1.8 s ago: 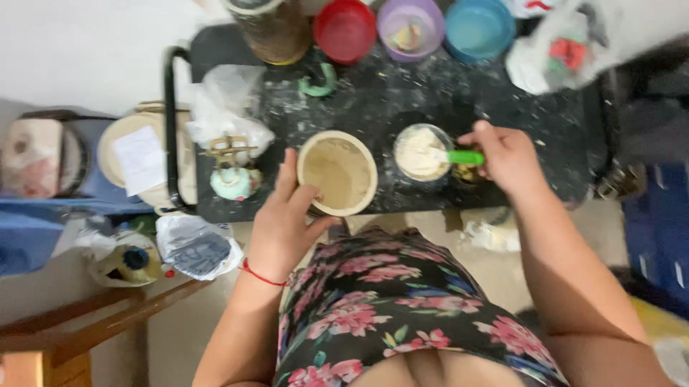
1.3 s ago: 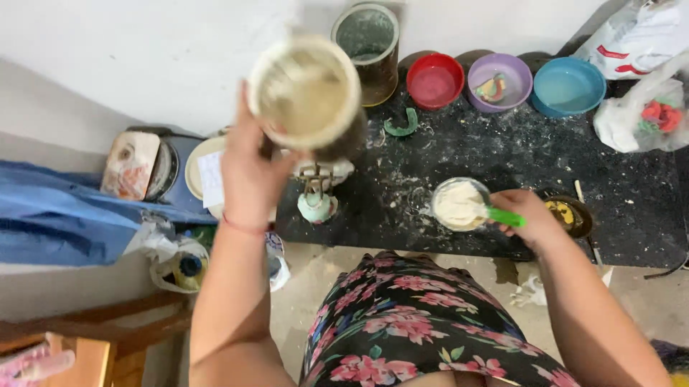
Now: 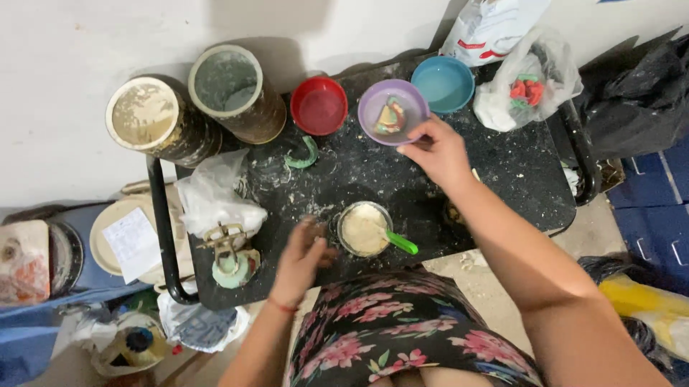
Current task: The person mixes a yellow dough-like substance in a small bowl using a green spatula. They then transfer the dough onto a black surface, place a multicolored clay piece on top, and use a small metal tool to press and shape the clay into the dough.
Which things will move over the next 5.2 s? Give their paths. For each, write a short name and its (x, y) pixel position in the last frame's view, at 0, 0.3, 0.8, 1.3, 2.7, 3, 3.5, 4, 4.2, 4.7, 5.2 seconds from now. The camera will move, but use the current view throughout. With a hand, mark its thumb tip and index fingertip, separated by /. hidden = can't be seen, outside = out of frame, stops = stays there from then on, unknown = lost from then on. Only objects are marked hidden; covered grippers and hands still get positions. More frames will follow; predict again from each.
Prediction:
green spatula: (392, 236) (392, 236) (392, 236) (392, 236) (392, 236) (392, 236) (393, 239) (394, 223) (401, 235) (394, 220) (396, 216)
small clear mixing bowl with yellow paste: (365, 229) (365, 224) (371, 218) stops
purple bowl with multicolored piece: (393, 112) (411, 168) (411, 203) (408, 206) (386, 120) (378, 100) (373, 106) stops
left hand: (322, 241)/(313, 218) (342, 227)/(339, 211) (345, 237)/(337, 212) (352, 254)/(340, 223) (338, 266)/(327, 240) (329, 271)/(318, 248) (365, 252)/(333, 205) (386, 254)/(351, 189) (386, 252)/(357, 192) (383, 248)/(356, 195) (382, 243)/(362, 201)
right hand: (400, 147)/(412, 135) (423, 202)/(432, 186) (430, 230)/(440, 221) (432, 230)/(442, 226) (396, 146)/(408, 139) (387, 125)/(393, 117) (391, 256)/(386, 222) (392, 224)/(385, 216) (398, 240)/(387, 234) (388, 223)/(380, 220) (391, 219)/(379, 216)

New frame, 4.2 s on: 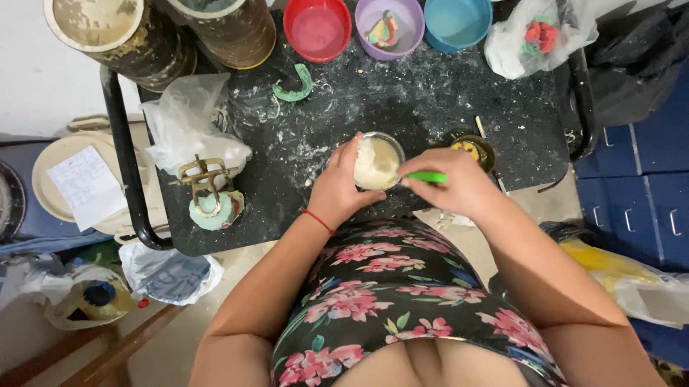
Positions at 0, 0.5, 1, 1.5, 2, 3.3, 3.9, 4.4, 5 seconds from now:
green spatula: (415, 175) (405, 160) (406, 157) (403, 156) (396, 170) (396, 178) stops
purple bowl with multicolored piece: (390, 27) (390, 27) (390, 27) (390, 27) (390, 27) (425, 120) (425, 131) (422, 133) (424, 113)
left hand: (388, 198)/(360, 132) (385, 194)/(358, 135) (384, 189)/(364, 142) (385, 192)/(364, 141) (384, 190)/(361, 138) (362, 224)/(354, 189) (361, 225)/(355, 193) stops
right hand: (407, 183)/(396, 176) (396, 165)/(388, 161) (398, 162)/(385, 158) (395, 162)/(386, 162) (390, 169)/(373, 169) (437, 157)/(449, 143) (441, 164)/(452, 156) (441, 164)/(452, 157) (436, 147)/(449, 136)

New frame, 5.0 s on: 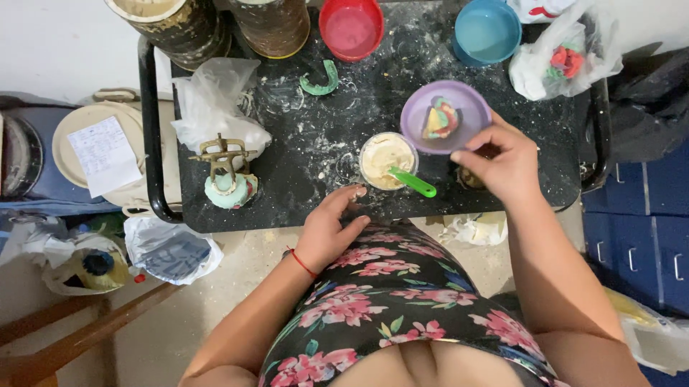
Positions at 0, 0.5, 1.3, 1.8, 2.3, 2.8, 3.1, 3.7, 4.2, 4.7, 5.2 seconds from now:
green spatula: (408, 180) (408, 180) (412, 184) (415, 183) (417, 173) (414, 179) (419, 148) (427, 167) (418, 173) (415, 181) (415, 181)
purple bowl with multicolored piece: (445, 117) (421, 39) (417, 37) (417, 37) (417, 37) (417, 37) (417, 37) (417, 37) (417, 37) (417, 32) (447, 93)
left hand: (365, 219)/(363, 190) (341, 222)/(336, 198) (390, 199)/(375, 131) (396, 193)/(376, 133) (394, 192)/(376, 136) (393, 192)/(378, 138) (394, 192)/(377, 138) (395, 193)/(378, 138) (394, 198)/(376, 132) (353, 220)/(334, 171) (365, 210)/(360, 171)
right hand: (451, 154)/(465, 144) (422, 68)/(432, 65) (406, 184)/(397, 170) (403, 187)/(395, 181) (409, 178)/(399, 178) (403, 185)/(398, 179) (408, 151)/(396, 146) (414, 171)/(408, 166) (423, 170)/(403, 163) (414, 71)/(421, 64) (443, 137)/(462, 121)

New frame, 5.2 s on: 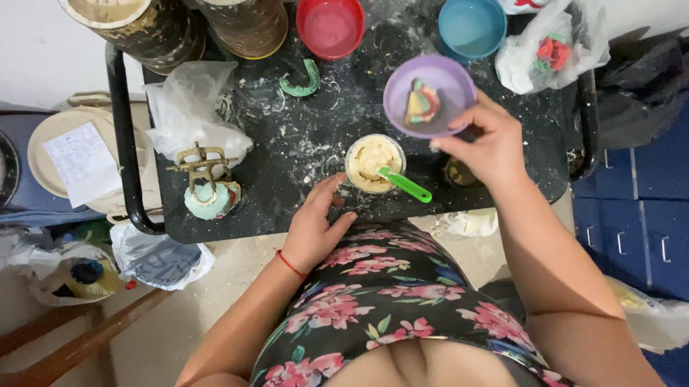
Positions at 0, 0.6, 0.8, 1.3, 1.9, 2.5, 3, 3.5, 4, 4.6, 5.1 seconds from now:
green spatula: (402, 183) (402, 183) (402, 183) (402, 183) (402, 183) (402, 183) (402, 183) (402, 183) (402, 183) (405, 185) (414, 146)
purple bowl with multicolored piece: (430, 96) (424, 136) (423, 137) (421, 139) (419, 142) (418, 140) (423, 130) (400, 40) (399, 29) stops
left hand: (352, 216)/(344, 176) (356, 218)/(352, 179) (356, 218)/(351, 180) (355, 221)/(351, 183) (355, 221)/(351, 183) (355, 222)/(350, 184) (354, 221)/(349, 184) (339, 229)/(328, 194) (353, 209)/(340, 163) (384, 196)/(360, 133) (382, 193)/(357, 132)
right hand: (428, 138)/(447, 122) (435, 172)/(447, 159) (435, 172)/(447, 162) (436, 172)/(449, 165) (435, 171)/(448, 166) (436, 169)/(448, 165) (436, 165)/(449, 154) (402, 69)/(418, 66) (419, 166)/(408, 124) (393, 190)/(383, 181) (402, 158)/(396, 151)

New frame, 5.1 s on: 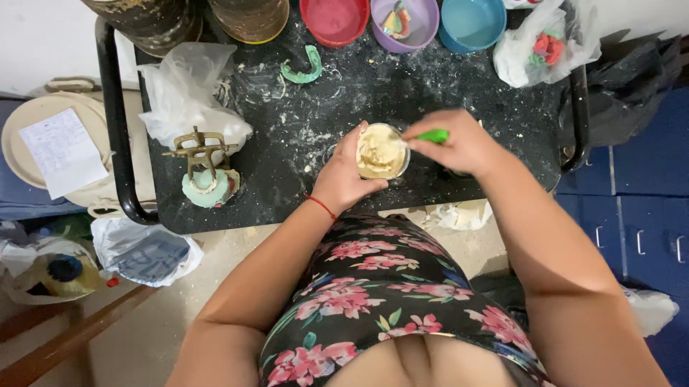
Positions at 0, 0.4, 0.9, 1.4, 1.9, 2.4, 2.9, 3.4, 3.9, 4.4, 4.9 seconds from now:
green spatula: (422, 137) (420, 139) (431, 154) (436, 146) (440, 131) (435, 163) (436, 163) (450, 177) (502, 150) (496, 176) (503, 170)
small clear mixing bowl with yellow paste: (381, 153) (383, 155) (409, 163) (436, 171) (415, 151) (407, 144) (409, 159) (432, 155) (462, 163) (468, 162) (472, 165)
left hand: (386, 184)/(362, 122) (386, 192)/(364, 120) (379, 144)/(396, 125) (421, 159)/(424, 136) (399, 148)/(403, 113) (403, 127)/(395, 108) (383, 132)/(403, 119) (409, 132)/(420, 114) (436, 139)/(455, 125) (445, 136)/(463, 124) (450, 136)/(465, 125)
right hand: (410, 148)/(404, 141) (408, 137)/(408, 126) (447, 143)/(456, 146) (466, 133)/(454, 130) (474, 118)/(453, 117) (442, 169)/(459, 174) (454, 175)/(467, 183) (466, 179)/(476, 185) (519, 147)/(529, 157) (515, 180)/(519, 190) (540, 171)/(541, 180)

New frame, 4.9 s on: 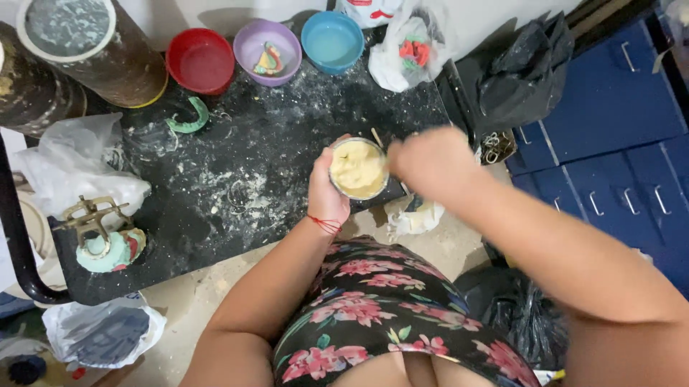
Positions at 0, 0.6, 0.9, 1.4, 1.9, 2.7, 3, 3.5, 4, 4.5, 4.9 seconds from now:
green spatula: (372, 168) (378, 160) (376, 160) (401, 172) (383, 176) (387, 139) (377, 137) (329, 182) (329, 151) (356, 184) (356, 176)
small clear mixing bowl with yellow paste: (358, 169) (354, 170) (353, 168) (358, 171) (363, 171) (283, 186) (282, 184) (301, 183) (334, 177) (328, 165) (329, 170)
left hand: (328, 148)/(346, 134) (325, 149)/(341, 136) (323, 148)/(339, 134) (326, 144)/(350, 134) (338, 141)/(358, 134) (242, 180)/(265, 165) (238, 174)/(259, 159) (271, 164)/(286, 146) (313, 183)/(318, 149) (304, 151)/(299, 146) (297, 159)/(310, 138)
right hand: (405, 160)/(410, 168) (392, 153)/(404, 165) (384, 167)/(401, 167) (421, 177)/(403, 168) (401, 178)/(402, 190) (393, 154)/(387, 163) (384, 153)/(378, 163) (345, 170)/(344, 167) (355, 138)/(351, 138) (360, 197)/(375, 205) (381, 185)/(384, 184)

